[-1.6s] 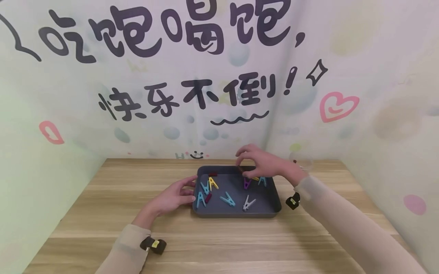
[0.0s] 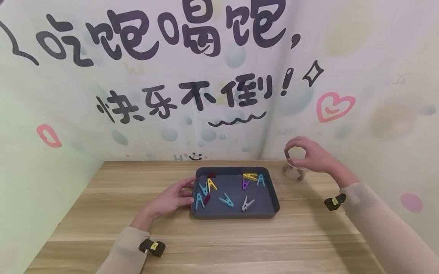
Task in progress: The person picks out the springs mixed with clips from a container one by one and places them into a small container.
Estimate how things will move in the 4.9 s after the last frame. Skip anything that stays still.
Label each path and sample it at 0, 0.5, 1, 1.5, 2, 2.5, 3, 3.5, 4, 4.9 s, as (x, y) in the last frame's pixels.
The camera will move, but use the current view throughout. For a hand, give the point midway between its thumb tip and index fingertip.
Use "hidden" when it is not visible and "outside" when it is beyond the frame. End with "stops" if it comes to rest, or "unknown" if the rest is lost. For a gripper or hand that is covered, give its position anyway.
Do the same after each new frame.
dark brown spring: (287, 155) (300, 155) (302, 156) hidden hidden hidden hidden hidden hidden hidden
right hand: (286, 156) (297, 157) (300, 158) (297, 153) (281, 150) (256, 153) (236, 157) (220, 164) (211, 172) (211, 177)

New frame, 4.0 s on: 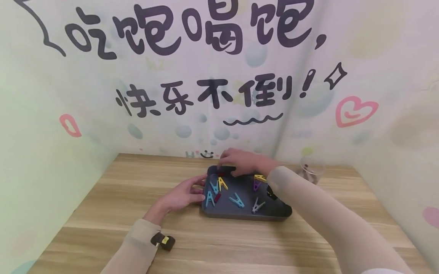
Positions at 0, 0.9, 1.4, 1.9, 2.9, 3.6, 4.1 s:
dark red spring: (222, 174) hidden hidden (233, 171) (251, 171) (271, 170) (288, 169)
right hand: (223, 171) (223, 177) (228, 176) (235, 173) (250, 172) (269, 171) (287, 171)

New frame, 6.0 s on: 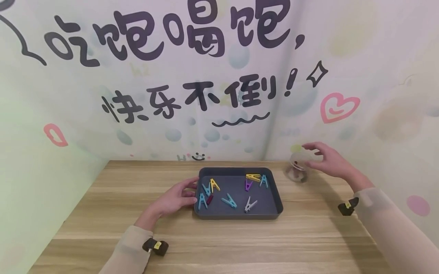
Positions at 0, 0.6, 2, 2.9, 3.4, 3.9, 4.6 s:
dark red spring: (209, 199) (209, 199) (209, 199) (209, 199) (210, 198) (211, 199) (225, 183)
right hand: (302, 155) (284, 154) (229, 178) (212, 196) (210, 199) (212, 199) (227, 185)

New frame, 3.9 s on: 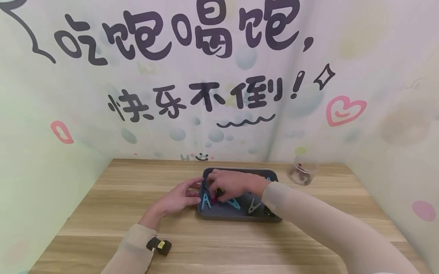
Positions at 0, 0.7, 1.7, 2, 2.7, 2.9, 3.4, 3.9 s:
dark red spring: (214, 200) (229, 184) (260, 173) (271, 170) (293, 164) (297, 163) (306, 161) (307, 159)
right hand: (216, 199) (231, 186) (262, 174) (272, 171) (292, 167) (297, 166) (306, 163) (306, 162)

